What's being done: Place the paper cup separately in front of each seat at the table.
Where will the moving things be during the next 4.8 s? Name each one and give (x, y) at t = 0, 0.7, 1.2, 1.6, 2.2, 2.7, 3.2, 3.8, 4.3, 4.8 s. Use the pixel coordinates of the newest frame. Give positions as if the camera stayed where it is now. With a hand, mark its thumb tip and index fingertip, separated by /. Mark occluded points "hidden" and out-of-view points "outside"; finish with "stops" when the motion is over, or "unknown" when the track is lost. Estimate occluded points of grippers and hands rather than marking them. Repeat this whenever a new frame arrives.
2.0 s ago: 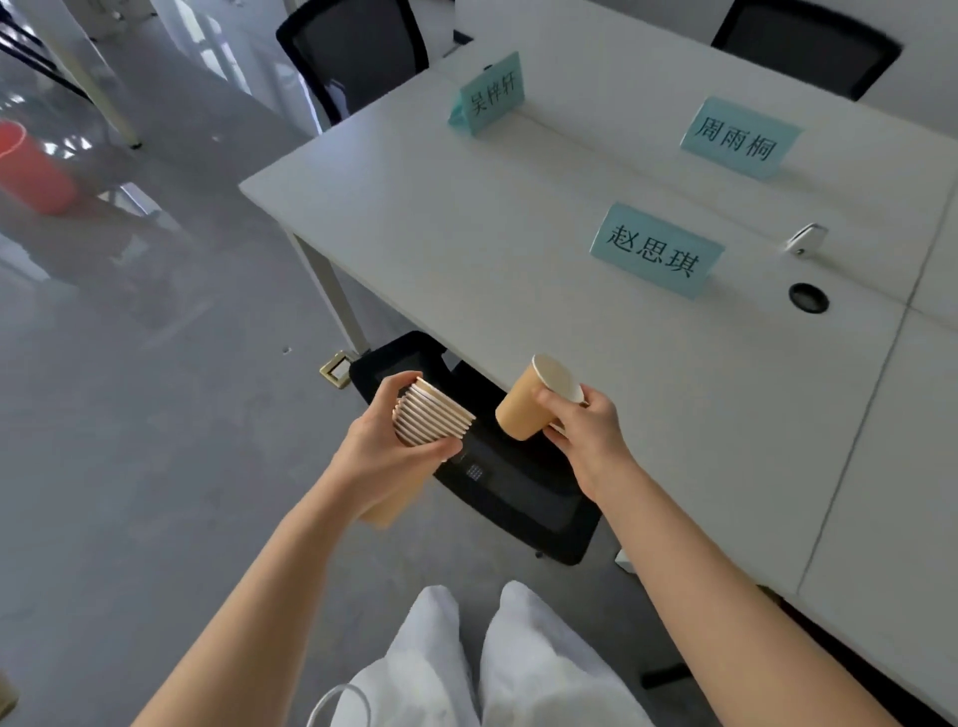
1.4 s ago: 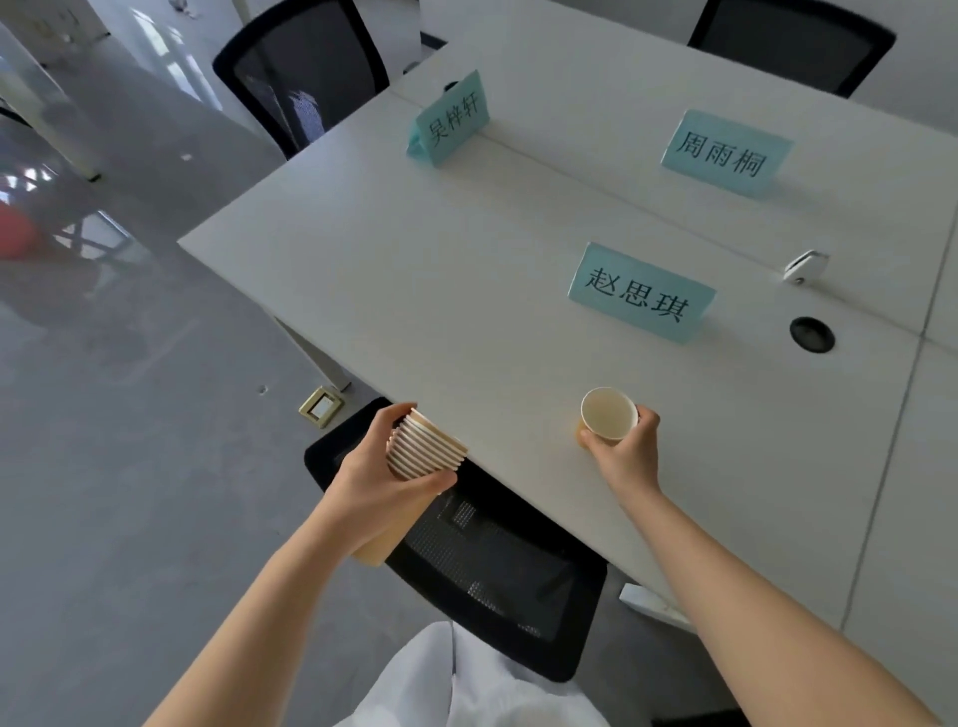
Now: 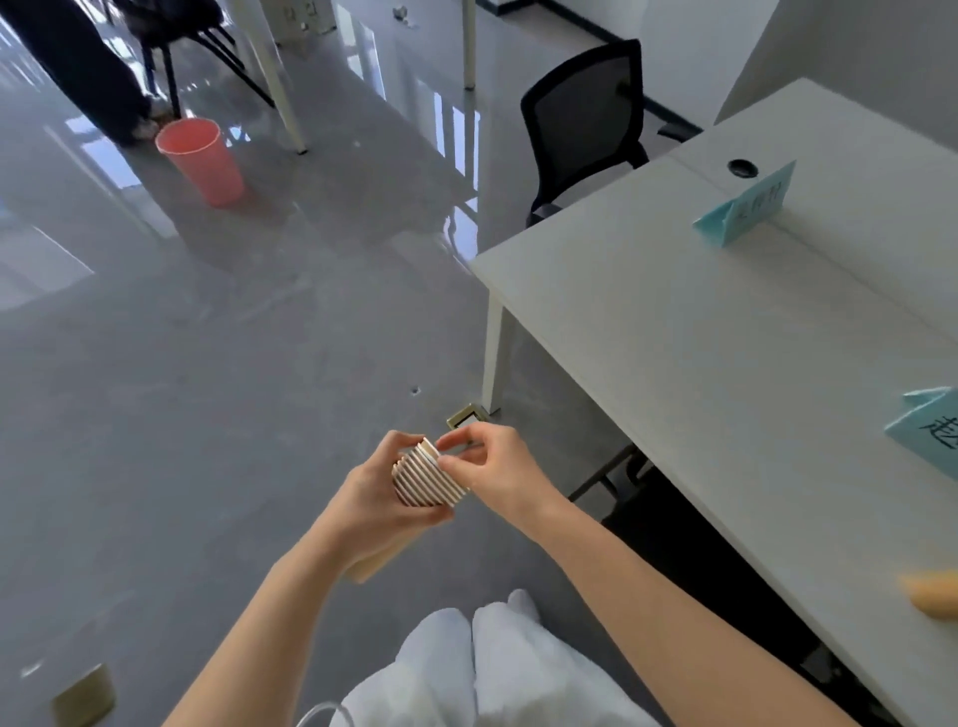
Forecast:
stack of brown paper cups: (410, 499) (380, 253) (369, 148) (388, 81) (504, 54) (524, 46) (501, 4) outside outside outside
brown paper cup: hidden hidden (404, 150) (437, 105) (630, 166) (643, 198) (641, 199) (641, 199) hidden hidden
left hand: (448, 518)/(430, 451) (411, 261)/(395, 227) (390, 159)/(388, 123) (404, 92)/(416, 62) (521, 60)/(535, 35) (541, 49)/(543, 34) outside/(522, 1) outside outside outside
right hand: (441, 456)/(439, 446) (402, 220)/(402, 222) (397, 115)/(412, 128) (420, 67)/(440, 99) (613, 132)/(641, 154) (620, 166)/(654, 192) (552, 15)/(554, 13) outside outside outside

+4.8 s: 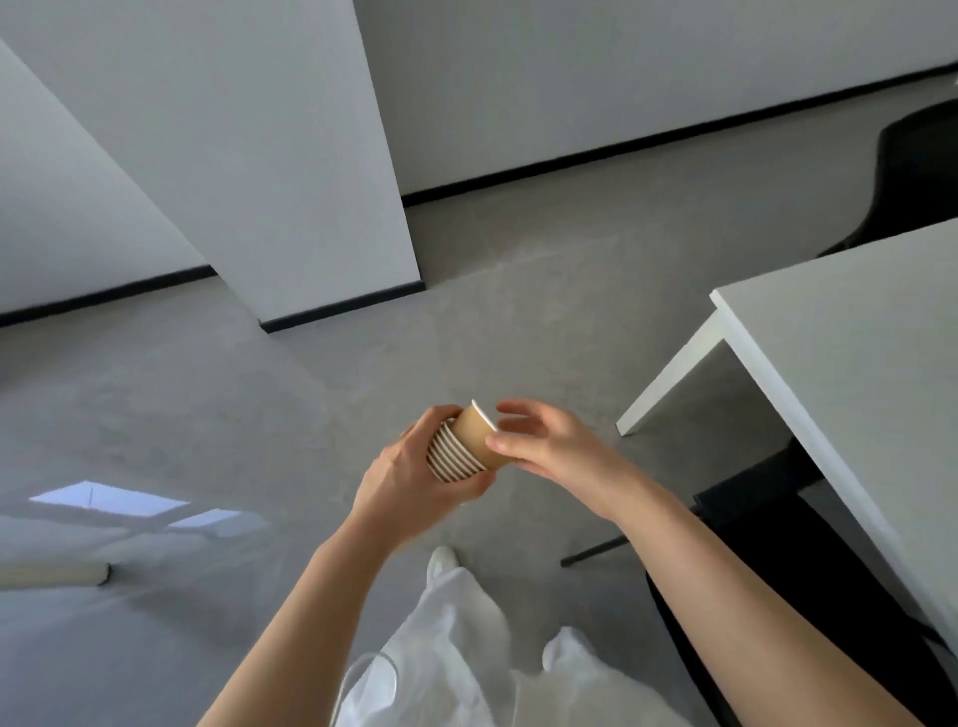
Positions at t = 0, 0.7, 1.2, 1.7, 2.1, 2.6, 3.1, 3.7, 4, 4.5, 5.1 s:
stack of brown paper cups: (443, 463) (513, 218) (630, 106) (707, 53) (826, 51) outside outside outside outside outside outside
brown paper cup: (481, 433) (562, 217) (683, 124) (759, 102) (881, 147) outside outside outside outside outside hidden
left hand: (494, 477)/(467, 421) (544, 236)/(535, 203) (653, 120)/(650, 100) (719, 68)/(731, 49) (843, 62)/(849, 52) outside outside outside outside outside outside
right hand: (484, 439)/(492, 408) (571, 184)/(580, 190) (707, 79)/(716, 97) (779, 57)/(795, 76) (898, 95)/(921, 131) outside outside outside outside outside outside

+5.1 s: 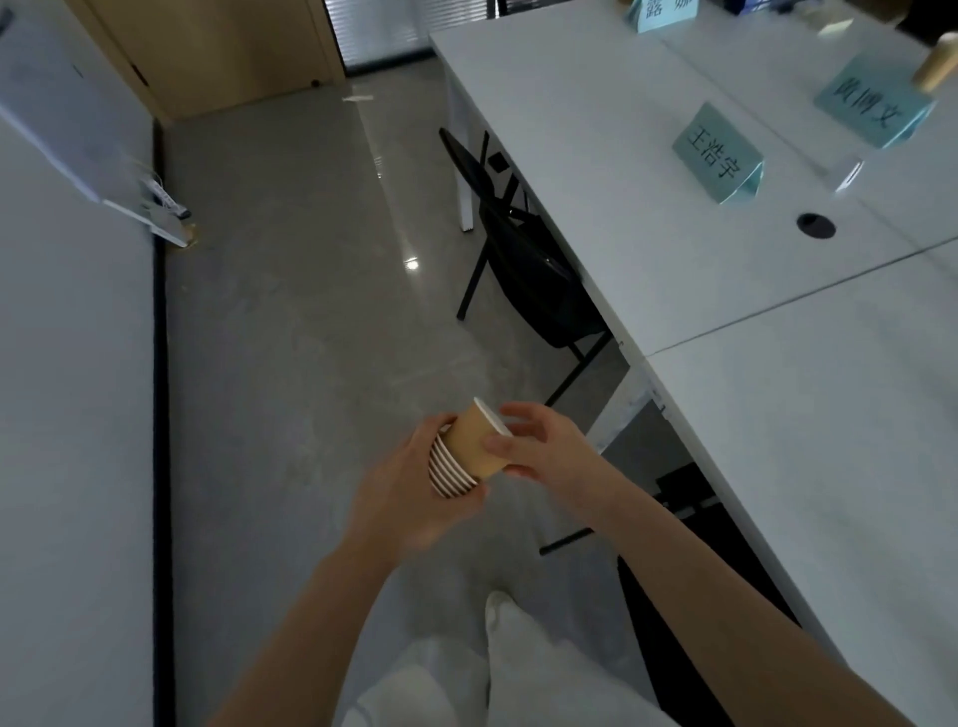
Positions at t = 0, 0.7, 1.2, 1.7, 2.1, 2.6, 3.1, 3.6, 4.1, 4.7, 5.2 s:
stack of brown paper cups: (445, 474) (444, 284) (493, 204) (509, 176) (506, 168) (432, 153) (345, 137) (348, 88) (375, 44) (394, 8) outside
brown paper cup: (479, 439) (505, 236) (607, 195) (641, 193) (633, 194) (633, 194) (633, 194) hidden hidden hidden hidden
left hand: (488, 489)/(459, 419) (461, 243)/(443, 207) (520, 142)/(507, 122) (546, 103)/(531, 91) (540, 96)/(523, 81) (438, 84)/(428, 72) (331, 67)/(334, 46) (340, 18)/(339, 4) outside outside outside
right hand: (482, 441)/(498, 407) (504, 205)/(537, 201) (591, 174)/(635, 168) (620, 173)/(668, 160) (614, 124)/(641, 110) (427, 65)/(418, 63) (326, 42)/(328, 42) outside outside outside outside

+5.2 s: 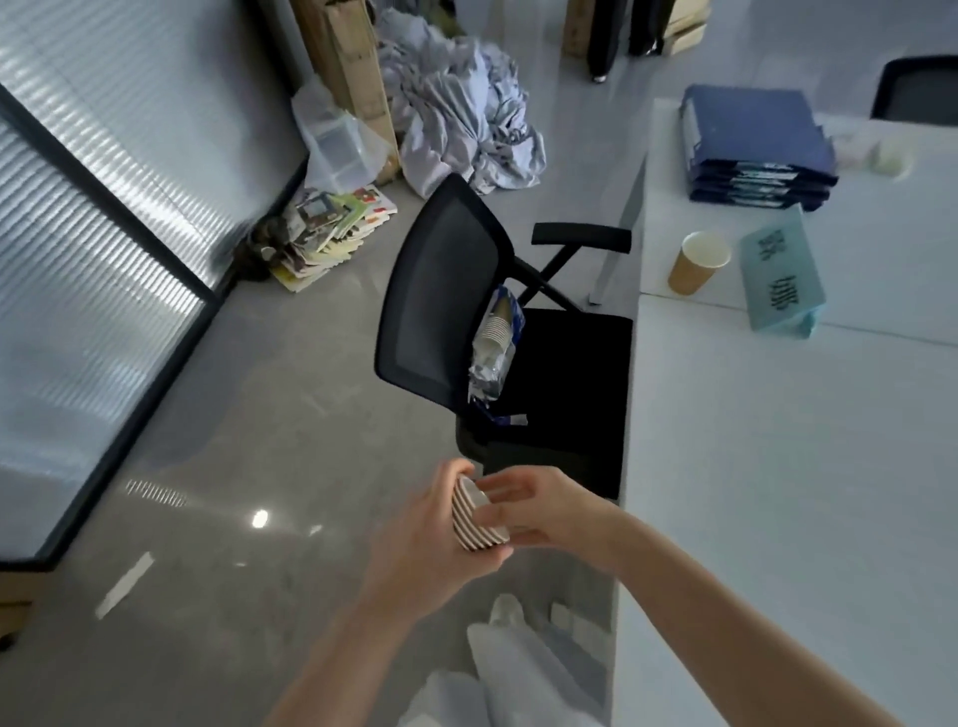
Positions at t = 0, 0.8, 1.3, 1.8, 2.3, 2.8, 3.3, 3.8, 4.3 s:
stack of brown paper cups: (473, 517) (547, 381) (532, 394) (518, 393) (531, 372) stops
brown paper cup: (698, 264) (698, 264) (698, 264) (698, 264) (698, 264) (698, 264) (698, 264) (699, 260) (742, 298)
left hand: (511, 550)/(479, 472) (566, 306)/(549, 319) (553, 337)/(548, 339) (531, 339)/(537, 339) (558, 328)/(560, 329) (644, 349)/(643, 330) (701, 354)/(670, 317) (695, 367)/(666, 323) (698, 365)/(667, 321)
right hand: (470, 518)/(472, 488) (549, 359)/(568, 354) (530, 373)/(552, 374) (533, 386)/(557, 388) (562, 416)/(575, 410) (728, 416)/(736, 392) (742, 290)/(770, 279) (686, 277)/(725, 245) (722, 308)/(763, 289)

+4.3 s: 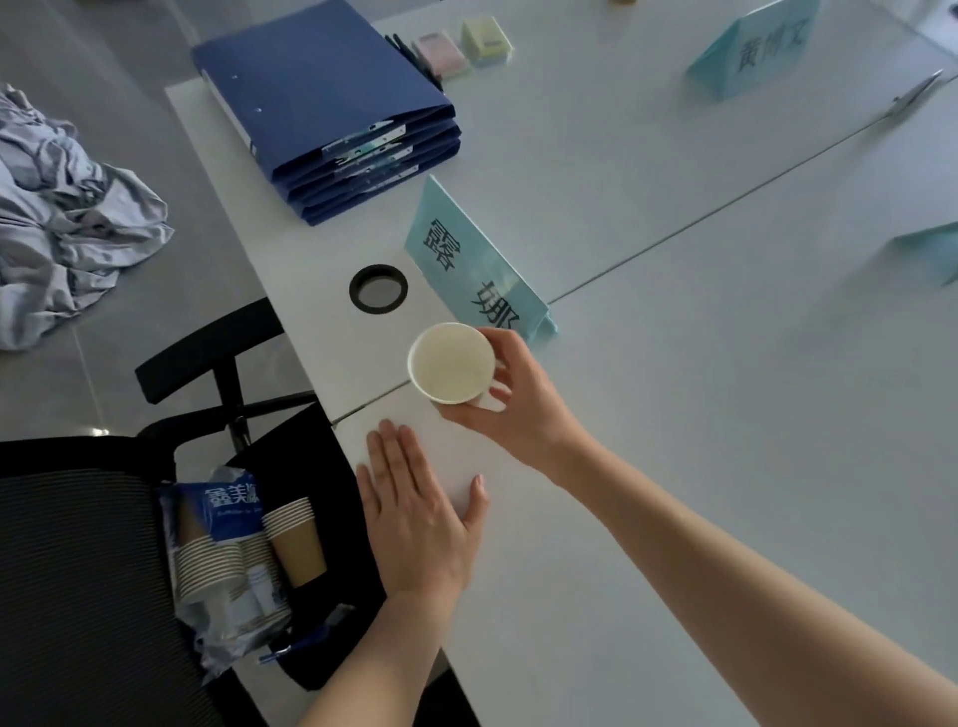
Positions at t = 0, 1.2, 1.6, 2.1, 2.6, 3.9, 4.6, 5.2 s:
brown paper cup: (454, 367) (571, 361) (571, 361) (571, 361) (571, 361) hidden hidden hidden
left hand: (470, 479)/(394, 436) (530, 555)/(479, 495) outside outside outside outside outside outside
right hand: (439, 412)/(468, 341) (717, 592)/(716, 553) outside outside outside outside outside outside

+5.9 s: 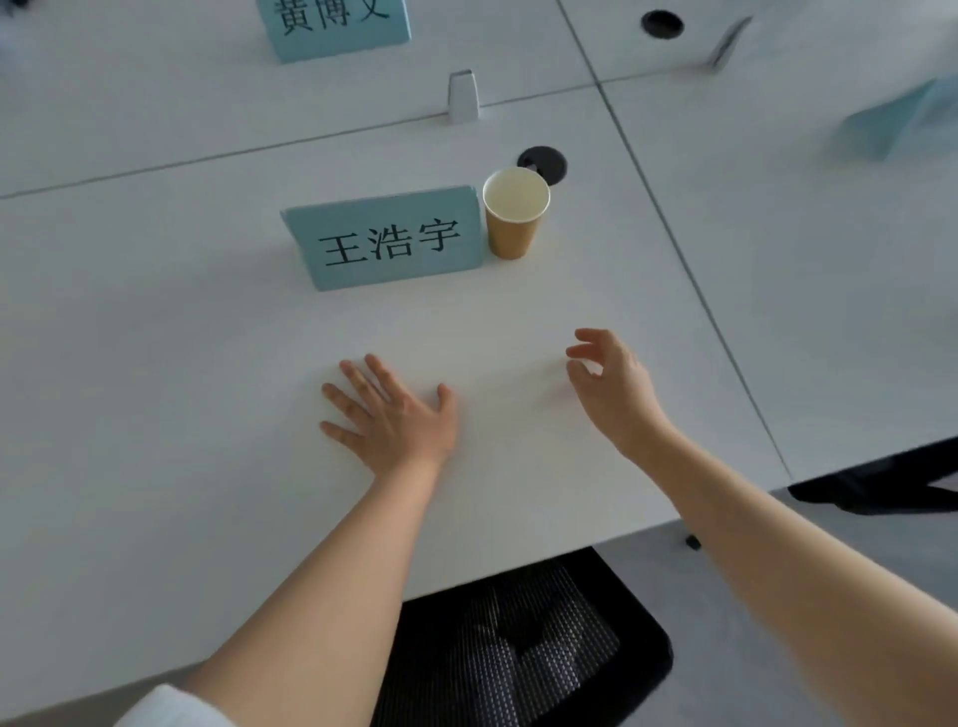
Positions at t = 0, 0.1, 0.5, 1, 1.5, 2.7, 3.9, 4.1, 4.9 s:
left hand: (437, 388)/(365, 360) (440, 403)/(377, 364) (617, 476)/(585, 445) outside outside outside outside outside outside
right hand: (576, 361)/(576, 334) (599, 392)/(597, 366) (849, 526)/(832, 491) outside outside outside outside outside outside

